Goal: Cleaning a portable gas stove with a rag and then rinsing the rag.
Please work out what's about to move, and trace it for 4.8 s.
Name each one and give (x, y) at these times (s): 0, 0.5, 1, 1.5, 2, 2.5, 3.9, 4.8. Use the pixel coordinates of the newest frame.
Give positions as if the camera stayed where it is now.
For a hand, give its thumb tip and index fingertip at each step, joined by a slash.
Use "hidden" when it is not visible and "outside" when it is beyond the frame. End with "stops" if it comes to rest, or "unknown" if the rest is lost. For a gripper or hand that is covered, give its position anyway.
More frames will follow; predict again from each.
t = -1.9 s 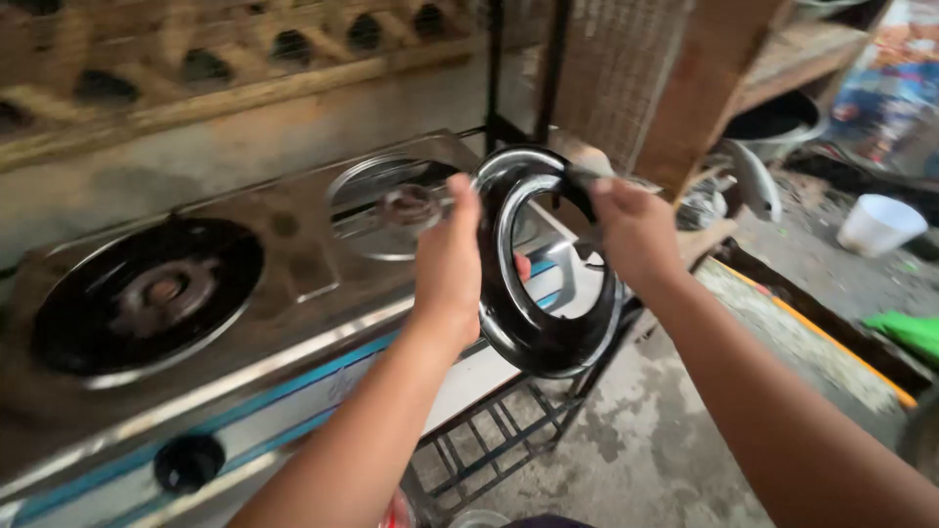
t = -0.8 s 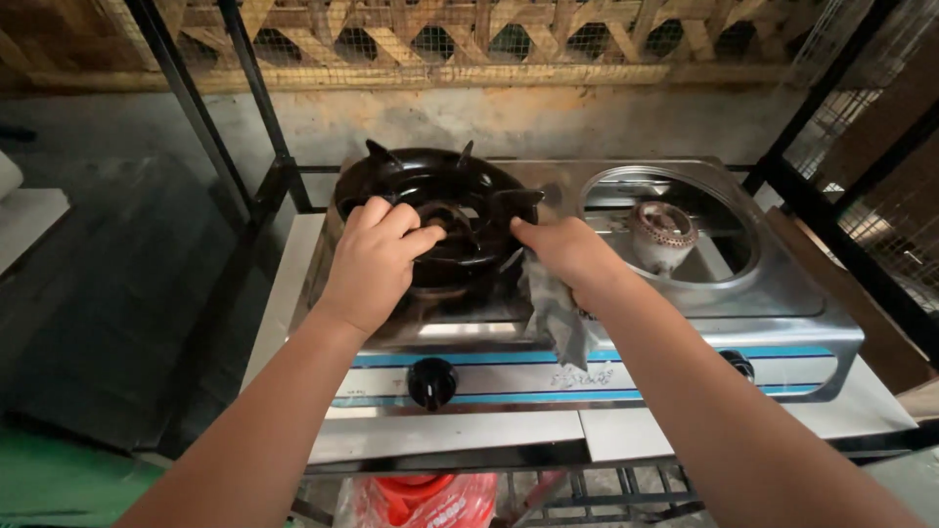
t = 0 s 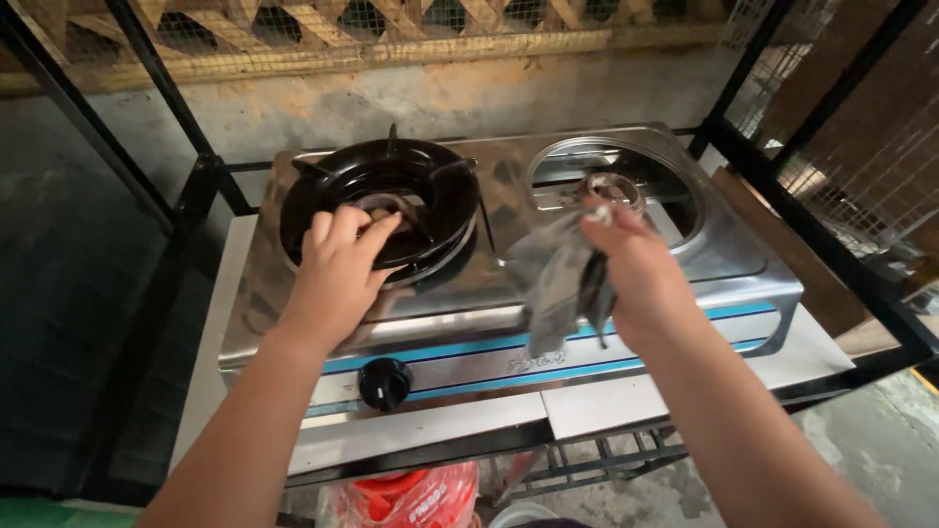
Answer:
black round burner grate: (381, 202) (412, 206) stops
grey cleaning rag: (560, 279) (557, 260) (508, 193) (562, 232) (578, 238) (643, 272) (629, 169) (654, 219)
left hand: (387, 270)/(397, 218) (554, 265)/(548, 218) (566, 249)/(540, 191) (569, 253)/(544, 192) (576, 248)/(549, 190) (569, 236)/(542, 185) (558, 232)/(527, 182) (559, 230)/(533, 180)
right hand: (591, 222)/(574, 202) (562, 274)/(556, 227) (511, 221)/(519, 221) (584, 239)/(588, 233) (597, 239)/(599, 235) (632, 239)/(639, 241) (629, 205)/(626, 162) (647, 251)/(660, 217)

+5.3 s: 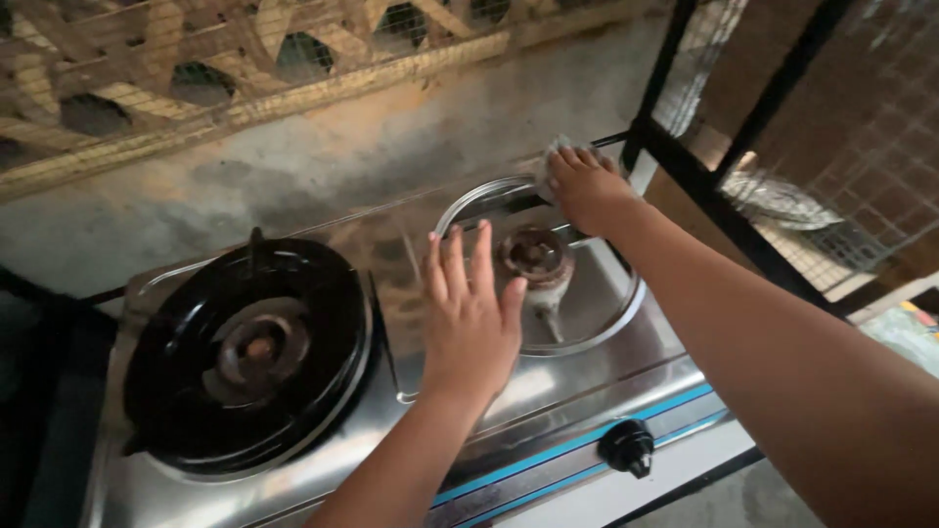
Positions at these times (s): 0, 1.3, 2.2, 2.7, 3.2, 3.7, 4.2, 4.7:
grey cleaning rag: (555, 161) (557, 198) (407, 215) (449, 204) (505, 170) (499, 184) (470, 235) (494, 184)
left hand: (520, 281)/(482, 227) (497, 270)/(453, 216) (505, 331)/(462, 260) (509, 331)/(464, 261) (523, 320)/(473, 248) (520, 306)/(460, 242) (487, 318)/(420, 261) (486, 311)/(428, 254)
right hand: (565, 199)/(552, 158) (532, 189)/(535, 178) (425, 221)/(402, 206) (407, 240)/(388, 214) (468, 201)/(518, 174) (523, 204)/(528, 206) (490, 262)/(495, 259) (433, 264)/(435, 258)

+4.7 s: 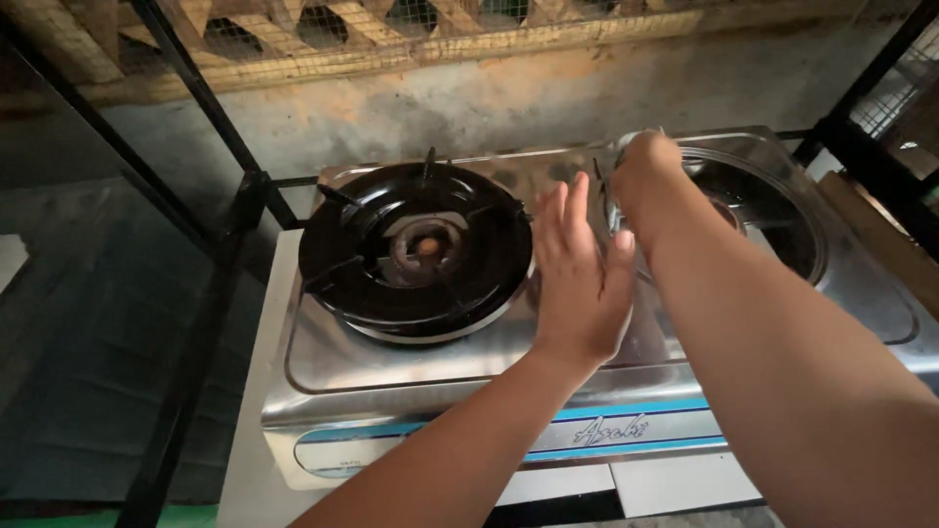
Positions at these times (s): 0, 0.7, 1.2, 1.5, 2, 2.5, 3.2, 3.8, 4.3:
grey cleaning rag: (621, 154) (598, 175) (664, 296) (862, 272) (833, 327) (840, 352) (917, 330) (819, 187) (906, 286)
left hand: (624, 237)/(576, 181) (607, 237)/(562, 183) (598, 235)/(544, 182) (604, 231)/(551, 180) (608, 225)/(561, 177) (616, 226)/(564, 174) (622, 224)/(571, 171) (631, 221)/(581, 168) (631, 221)/(577, 170)
right hand: (542, 220)/(544, 216) (610, 227)/(606, 219) (702, 291)/(682, 297) outside/(885, 224) (839, 323)/(826, 294) (701, 293)/(699, 286) (792, 288)/(775, 279) (804, 216)/(802, 196) (803, 298)/(789, 267)

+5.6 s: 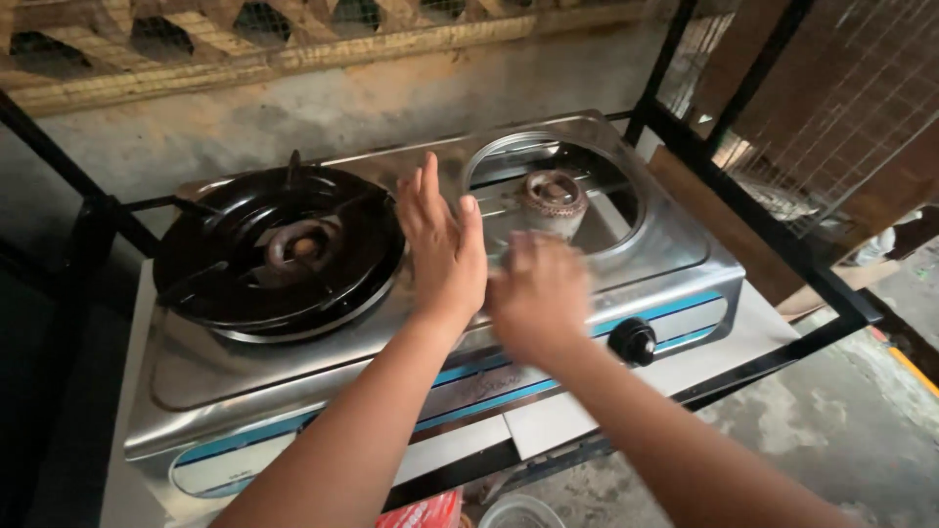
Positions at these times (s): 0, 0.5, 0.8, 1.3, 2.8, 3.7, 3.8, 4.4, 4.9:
grey cleaning rag: hidden (636, 282) (607, 180) (465, 161) (645, 182) (607, 185) (587, 176) (624, 160) (605, 195)
left hand: (473, 201)/(429, 162) (482, 214)/(437, 159) (477, 208)/(433, 159) (462, 195)/(421, 155) (489, 191)/(440, 149) (485, 184)/(435, 141) (486, 182)/(439, 143) (491, 186)/(446, 146) (487, 181)/(438, 141)
right hand: (496, 274)/(519, 232) (623, 232)/(641, 198) (607, 169)/(616, 141) (406, 192)/(401, 155) (654, 225)/(640, 195) (617, 177)/(602, 156) (582, 156)/(573, 131) (633, 179)/(622, 153) (650, 197)/(643, 168)

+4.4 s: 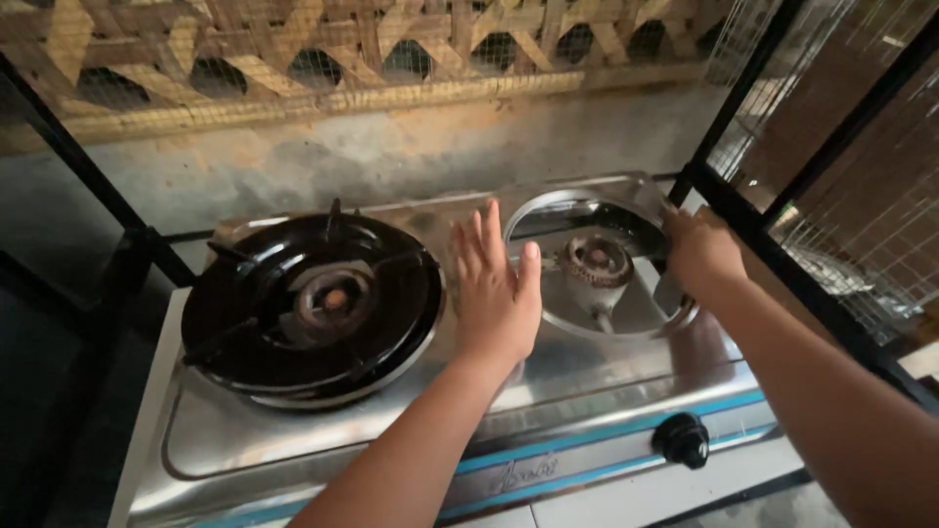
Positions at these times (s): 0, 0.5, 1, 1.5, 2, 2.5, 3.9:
grey cleaning rag: (668, 220) (646, 257) (619, 305) (581, 371) (588, 349) (636, 342) (564, 373)
left hand: (533, 249)/(491, 204) (529, 244)/(483, 199) (470, 236)/(428, 201) (472, 241)/(422, 204) (490, 243)/(430, 203) (494, 238)/(430, 200) (484, 252)/(440, 205)
right hand: (677, 240)/(666, 212) (695, 265)/(689, 233) (512, 302)/(507, 278) (584, 323)/(573, 302) (621, 333)/(595, 285) (655, 312)/(638, 272) (602, 401)/(570, 347)

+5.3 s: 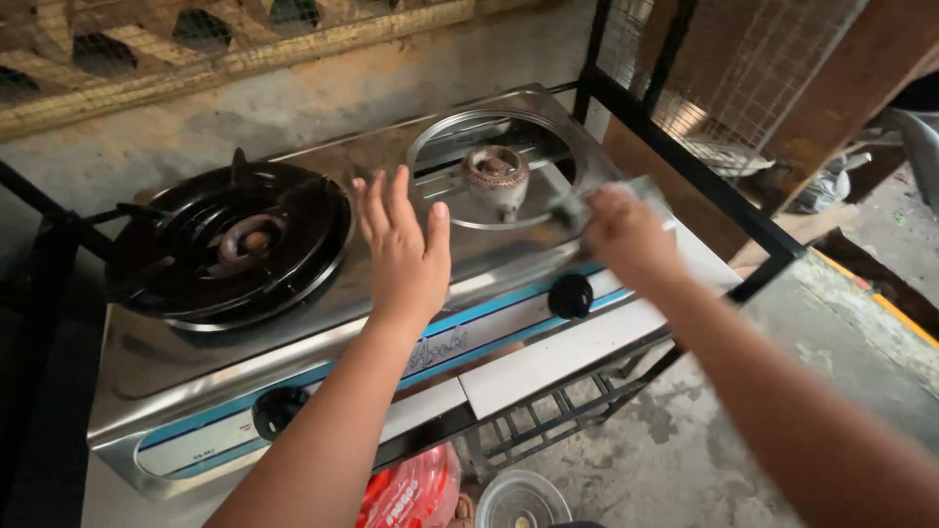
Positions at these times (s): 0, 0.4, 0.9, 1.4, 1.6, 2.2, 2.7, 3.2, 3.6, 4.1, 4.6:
grey cleaning rag: (616, 202) (643, 249) (647, 231) (589, 155) (583, 149) (401, 149) (516, 130) (417, 201) (496, 293) (494, 255) (613, 218)
left hand: (441, 210)/(402, 170) (445, 213)/(403, 172) (446, 217)/(398, 177) (452, 210)/(404, 168) (465, 216)/(433, 159) (429, 192)/(390, 147) (415, 197)/(376, 154) (411, 203)/(369, 162) (394, 211)/(346, 173) (432, 208)/(390, 169) (414, 212)/(379, 175)
right hand: (595, 219)/(591, 194) (652, 293)/(670, 240) (646, 195)/(650, 177) (588, 168)/(605, 127) (586, 175)/(594, 141) (412, 182)/(405, 171) (528, 142)/(518, 114) (408, 253)/(403, 245) (477, 348)/(456, 318) (471, 300)/(453, 268) (595, 249)/(587, 223)

